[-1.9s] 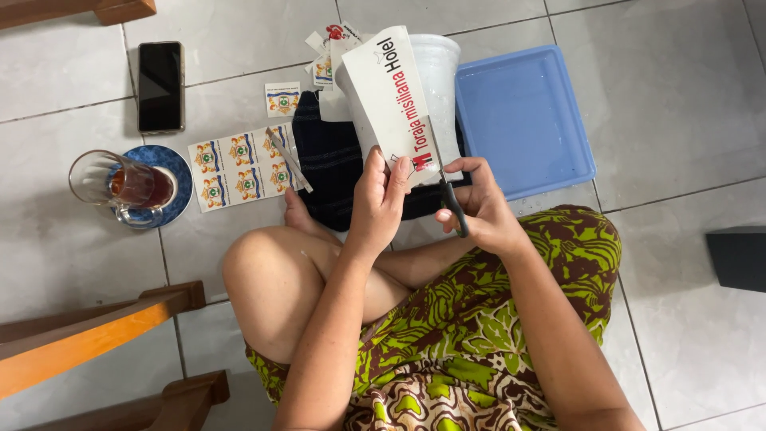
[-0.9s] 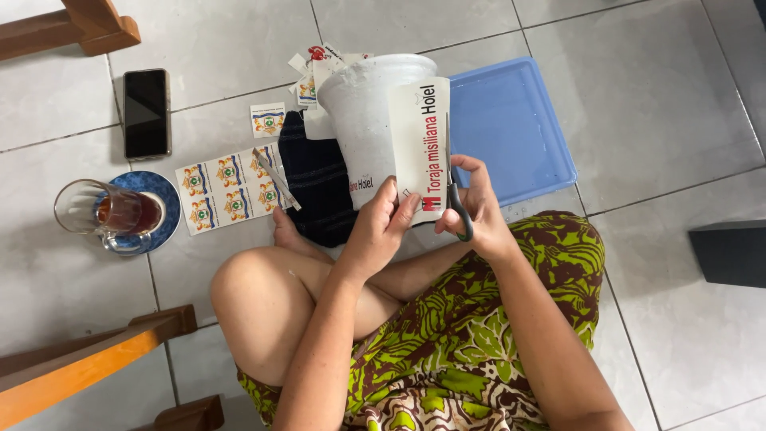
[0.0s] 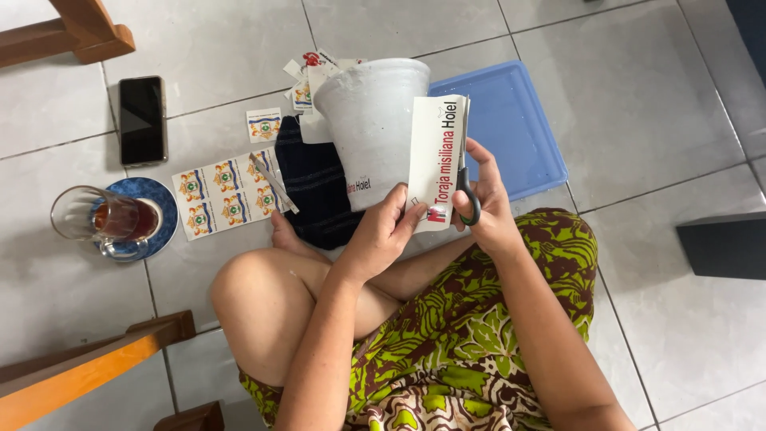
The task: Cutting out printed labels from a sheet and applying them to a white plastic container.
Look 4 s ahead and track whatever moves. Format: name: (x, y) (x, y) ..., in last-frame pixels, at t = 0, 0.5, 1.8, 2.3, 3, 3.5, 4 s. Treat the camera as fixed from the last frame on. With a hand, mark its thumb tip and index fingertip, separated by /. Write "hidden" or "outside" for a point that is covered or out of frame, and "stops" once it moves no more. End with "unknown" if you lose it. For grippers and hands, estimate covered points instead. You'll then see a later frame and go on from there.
Toraja Misiliana Hotel printed label: (437, 162) (420, 165) (246, 146) (318, 164) (345, 182) (351, 187) (352, 188)
black-handled scissors: (463, 177) (457, 151) (308, 16) (429, 230) (424, 247) (424, 245) (425, 241)
left hand: (428, 202)/(413, 216) (409, 203)/(395, 216) (179, 137)/(205, 137) (272, 140)/(288, 145) (299, 163)/(312, 166) (306, 165)/(318, 164) (316, 167)/(325, 168)
right hand: (457, 194)/(465, 142) (445, 168)/(442, 132) (301, 5)/(308, 38) (430, 265)/(416, 240) (420, 285)/(411, 259) (416, 284)/(415, 261) (421, 283)/(422, 262)

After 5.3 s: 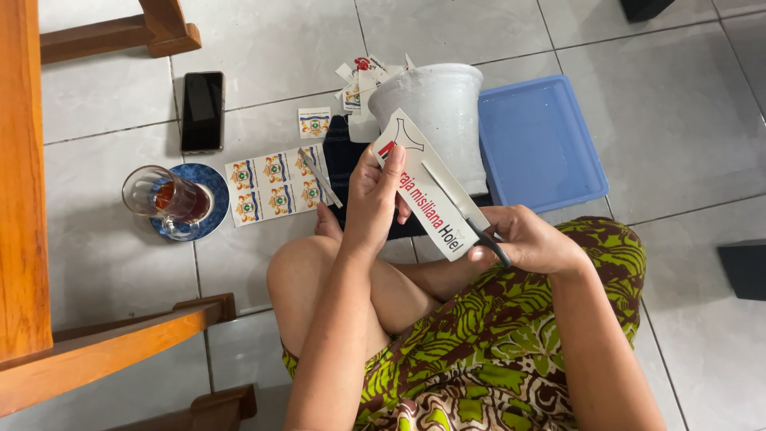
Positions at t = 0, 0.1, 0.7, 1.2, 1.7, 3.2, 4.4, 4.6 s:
Toraja Misiliana Hotel printed label: (427, 188) (426, 188) (459, 215) (459, 220) (451, 199) (487, 190) (385, 81) (347, 59)
black-handled scissors: (472, 225) (470, 224) (507, 242) (503, 240) (463, 225) (480, 218) (522, 203) (549, 184)
blank white paper strip: hidden hidden (489, 210) (486, 213) (467, 186) (506, 153) (370, 50) (332, 40)
left hand: (397, 153)/(406, 156) (396, 148)/(405, 155) (430, 182)/(435, 172) (430, 186)/(437, 166) (418, 163)/(424, 156) (443, 192)/(427, 153) (361, 122)/(370, 92) (331, 85)/(334, 57)
right hand: (459, 257)/(468, 248) (457, 258)/(463, 246) (488, 266)/(480, 252) (479, 260)/(482, 248) (476, 254)/(450, 219) (473, 248)/(472, 235) (508, 229)/(507, 204) (536, 204)/(530, 190)

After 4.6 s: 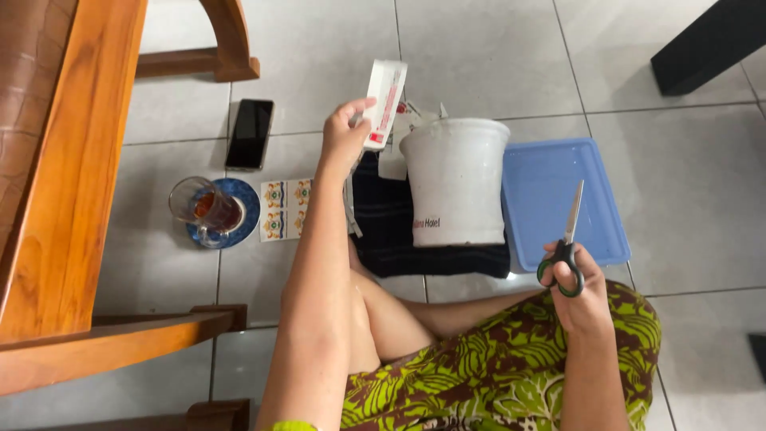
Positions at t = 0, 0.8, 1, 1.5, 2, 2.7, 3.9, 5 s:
Toraja Misiliana Hotel printed label: (387, 105) (414, 114) (436, 139) (523, 214) (504, 210) (490, 211) (563, 185) (533, 189)
black-handled scissors: (567, 243) (365, 197) (372, 201) (377, 200) (377, 200) (377, 200) hidden hidden
blank white paper strip: (376, 86) (381, 114) (382, 121) (384, 135) stops
left hand: (369, 126)/(375, 102) (380, 110)/(377, 106) (400, 131)/(399, 125) (490, 192)/(487, 184) (452, 210)/(455, 193) (458, 211)/(461, 191) (430, 140)/(431, 135) (439, 152)/(432, 119)
right hand: (552, 262)/(547, 247) (366, 223)/(370, 209) (366, 221)/(366, 219) (535, 220)/(535, 218) (510, 212)/(516, 213) (513, 216)/(527, 205) (516, 183)/(536, 161) (553, 213)/(537, 194)

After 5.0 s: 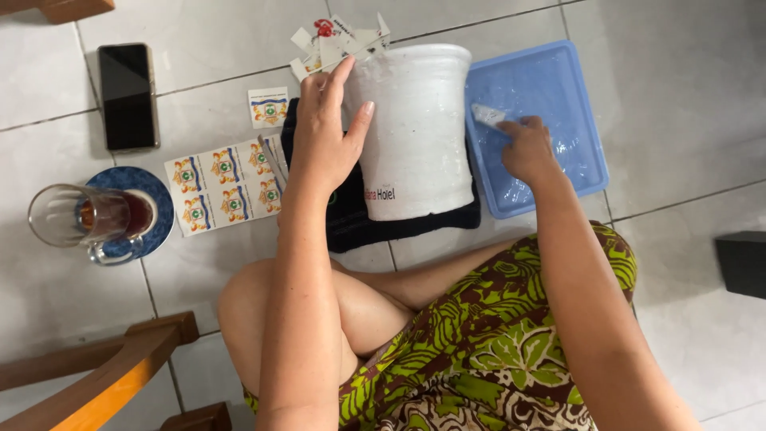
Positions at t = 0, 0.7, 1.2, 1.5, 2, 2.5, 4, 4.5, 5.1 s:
Toraja Misiliana Hotel printed label: (497, 120) (521, 129) (531, 113) stops
left hand: (368, 106)/(351, 59) (373, 105)/(349, 57) (399, 110)/(358, 54) stops
right hand: (520, 148)/(501, 125) (499, 139)/(517, 136) (502, 138)/(526, 112) (502, 127)/(518, 109) (496, 126)/(535, 113) stops

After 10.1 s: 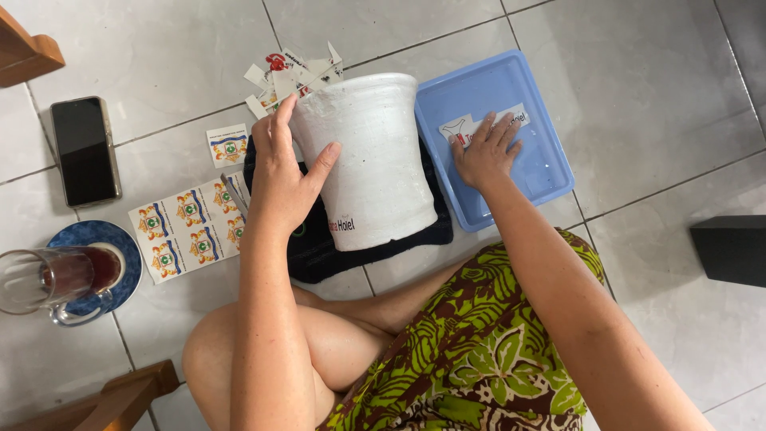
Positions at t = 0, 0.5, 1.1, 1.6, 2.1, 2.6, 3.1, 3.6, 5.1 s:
right hand: (454, 136)/(493, 118) (454, 136)/(493, 117) (454, 136)/(493, 117) (454, 137)/(494, 117) (454, 136)/(493, 117) (455, 136)/(493, 118) (454, 136)/(493, 117) (454, 136)/(493, 117) (449, 141)/(460, 121)

